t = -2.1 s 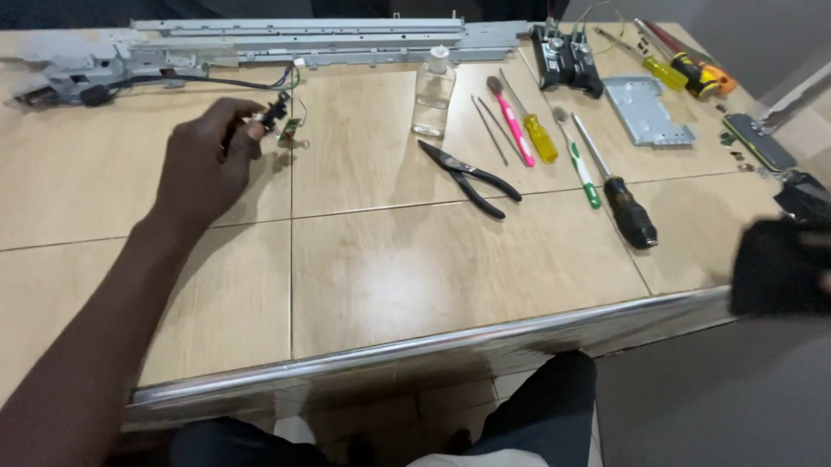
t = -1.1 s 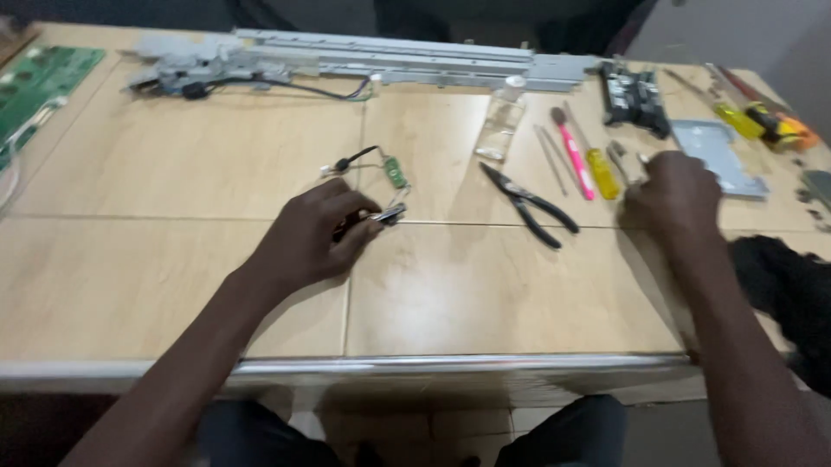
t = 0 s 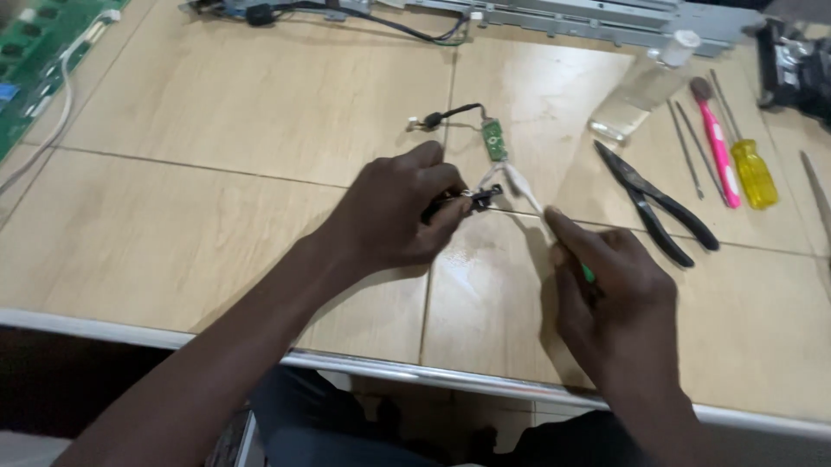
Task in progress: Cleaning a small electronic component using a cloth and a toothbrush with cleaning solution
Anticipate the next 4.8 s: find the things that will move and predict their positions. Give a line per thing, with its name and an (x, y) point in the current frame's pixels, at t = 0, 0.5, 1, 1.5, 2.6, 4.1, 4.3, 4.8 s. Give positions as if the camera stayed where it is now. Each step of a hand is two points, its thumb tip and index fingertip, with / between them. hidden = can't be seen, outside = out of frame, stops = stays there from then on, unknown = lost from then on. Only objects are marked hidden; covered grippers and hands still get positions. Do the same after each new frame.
black button strip with wired green circuit board: (465, 200) (465, 205) (466, 208) (472, 205) (479, 209) (495, 205) (503, 200) (499, 213)
green and white toothbrush: (556, 230) (534, 221) (522, 236) (508, 244) (520, 240) (520, 241) (533, 222) (531, 228)
left hand: (463, 206)/(456, 200) (463, 207)/(452, 208) (465, 209)/(452, 210) (466, 210)/(451, 211) (473, 213)/(455, 214) (494, 220)/(485, 216) stops
right hand: (561, 267)/(541, 218) (546, 268)/(532, 212) (529, 287)/(521, 225) (525, 309)/(517, 230) (539, 284)/(528, 221) (539, 299)/(529, 227) (544, 283)/(532, 223) (539, 255)/(532, 214)

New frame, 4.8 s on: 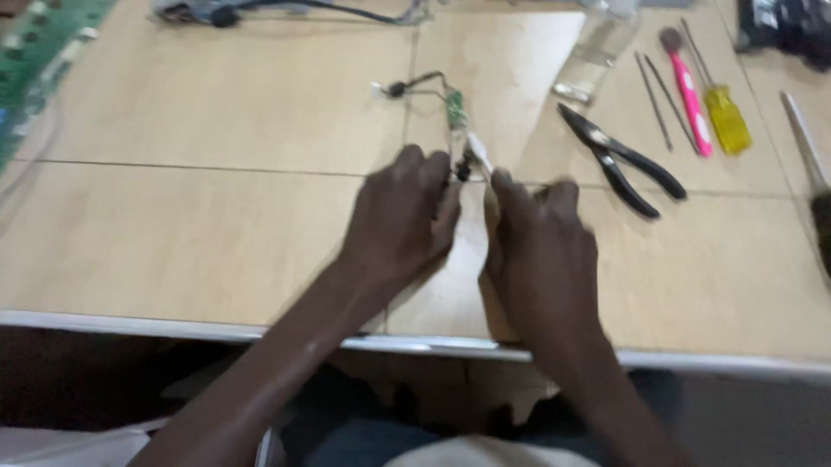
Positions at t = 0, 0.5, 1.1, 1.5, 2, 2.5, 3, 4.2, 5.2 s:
black button strip with wired green circuit board: (462, 170) (462, 162) (444, 181) (438, 194) (444, 189) (440, 177) (439, 190) (457, 185) (455, 188)
green and white toothbrush: (496, 182) (516, 171) (516, 182) (516, 188) (512, 216) (503, 234) (512, 223) (448, 245) (483, 234)
left hand: (455, 180)/(445, 175) (457, 178)/(441, 181) (437, 217)/(431, 183) (431, 217)/(434, 202) (424, 228)/(433, 187) (429, 223)/(437, 192) (424, 214)/(428, 188) (403, 205)/(420, 176) (400, 192)/(425, 189)
right hand: (503, 207)/(495, 167) (525, 217)/(505, 167) (530, 223)/(513, 172) (533, 234)/(516, 177) (534, 271)/(511, 209) (526, 268)/(502, 218) (523, 253)/(503, 209) (492, 279)/(463, 223) (504, 256)/(496, 221)

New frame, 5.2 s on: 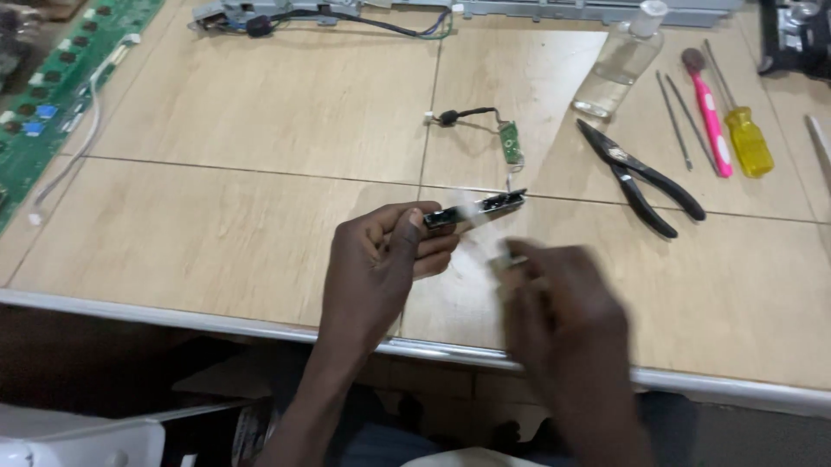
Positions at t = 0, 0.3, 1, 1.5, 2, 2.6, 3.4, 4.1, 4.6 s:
black button strip with wired green circuit board: (473, 210) (473, 210) (472, 203) (475, 204) (470, 208) (462, 220) (451, 228) stops
green and white toothbrush: (499, 256) (583, 233) (460, 271) (470, 267) (553, 239) (498, 232) (628, 241) (581, 268) (692, 290)
left hand: (420, 211)/(444, 209) (418, 211)/(442, 207) (421, 211)/(445, 226) (419, 211)/(445, 228) (442, 233)/(446, 205) (436, 233)/(451, 217) (419, 230)/(435, 223) (425, 231)/(437, 226) (411, 229)/(423, 215)
right hand: (518, 278)/(512, 243) (586, 261)/(578, 229) (496, 308)/(480, 259) (505, 296)/(494, 254) (587, 263)/(550, 222) (544, 247)/(503, 220) (662, 278)/(631, 230) (605, 297)/(583, 257) (713, 310)/(696, 275)

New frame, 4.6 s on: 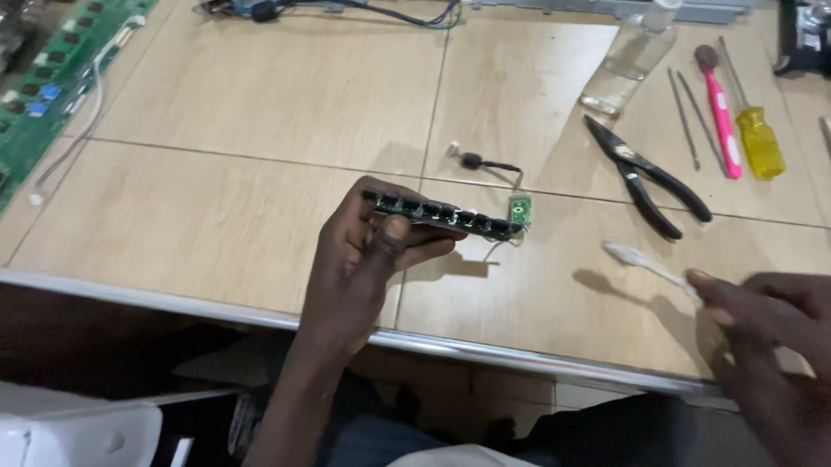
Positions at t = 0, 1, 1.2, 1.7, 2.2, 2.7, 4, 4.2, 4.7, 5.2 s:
black button strip with wired green circuit board: (444, 215) (454, 199) (448, 204) (459, 213) (461, 214) (467, 220) (461, 219) (461, 220) (460, 221) (446, 220)
green and white toothbrush: (689, 289) (496, 245) (484, 254) (495, 253) (547, 188) (507, 281) (633, 287) (620, 248) stops
left hand: (404, 219)/(418, 206) (437, 168)/(480, 146) (429, 171)/(470, 150) (445, 181)/(486, 151) (446, 181)/(490, 166) (443, 190)/(484, 182) (432, 190)/(475, 184) (431, 193)/(475, 186) (433, 195)/(475, 187) (408, 194)/(455, 186)
right hand: (710, 309)/(695, 274) (502, 281)/(503, 233) (497, 305)/(493, 251) (504, 305)/(501, 251) (553, 227)/(548, 175) (520, 316)/(514, 274) (644, 316)/(642, 276) (628, 273)/(630, 238) (624, 270)/(623, 230) (624, 271)/(627, 233)

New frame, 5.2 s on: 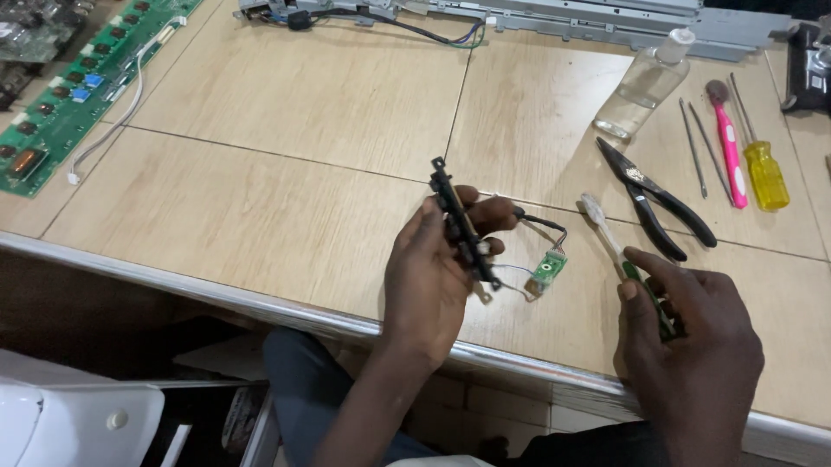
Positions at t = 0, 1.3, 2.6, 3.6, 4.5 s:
black button strip with wired green circuit board: (464, 227) (465, 242) (489, 240) (484, 242) (498, 247)
green and white toothbrush: (628, 266) (626, 269) (598, 266) (597, 263) (610, 271)
left hand: (430, 199)/(475, 195) (443, 198)/(489, 195) (472, 213)/(509, 194) (469, 207)/(505, 194) (481, 218)/(487, 216)
right hand: (631, 291)/(635, 253) (629, 291)/(635, 252) (588, 273)/(591, 246) (593, 270)/(593, 242) (509, 323)/(562, 267)

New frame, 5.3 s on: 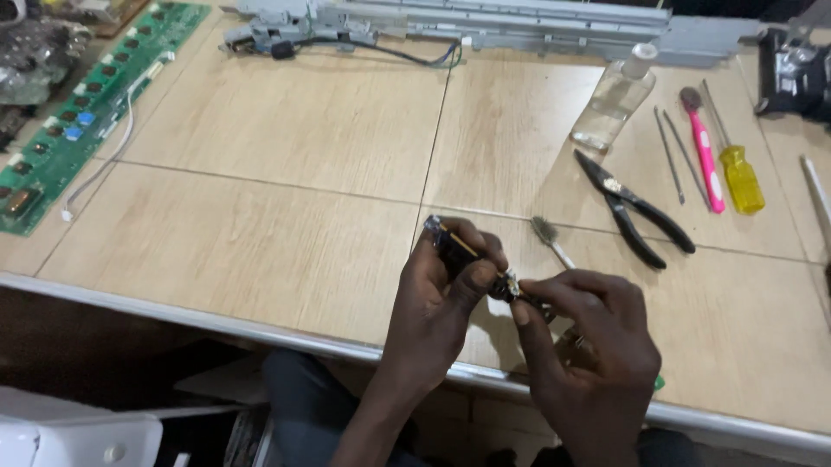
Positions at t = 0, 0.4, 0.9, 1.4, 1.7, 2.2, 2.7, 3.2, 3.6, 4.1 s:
black button strip with wired green circuit board: (483, 270) (495, 272) (499, 271) (503, 265) (504, 268) (510, 265) (509, 266) (508, 265) (505, 268) (500, 271)
left hand: (490, 269)/(480, 252) (483, 258)/(487, 254) (488, 268)/(492, 250) (492, 264)/(499, 242) (492, 264)/(498, 245) (494, 264)/(507, 242) (504, 279)/(502, 242) (507, 280)/(501, 246) (474, 248)/(500, 249) (450, 242)/(489, 242)
right hand: (524, 304)/(532, 289) (529, 300)/(537, 288) (526, 312)/(538, 291) (537, 306)/(541, 287) (543, 306)/(541, 285) (542, 312)/(544, 290) (537, 312)/(544, 289) (536, 314)/(541, 291) (533, 314)/(538, 290) (529, 317)/(535, 292)

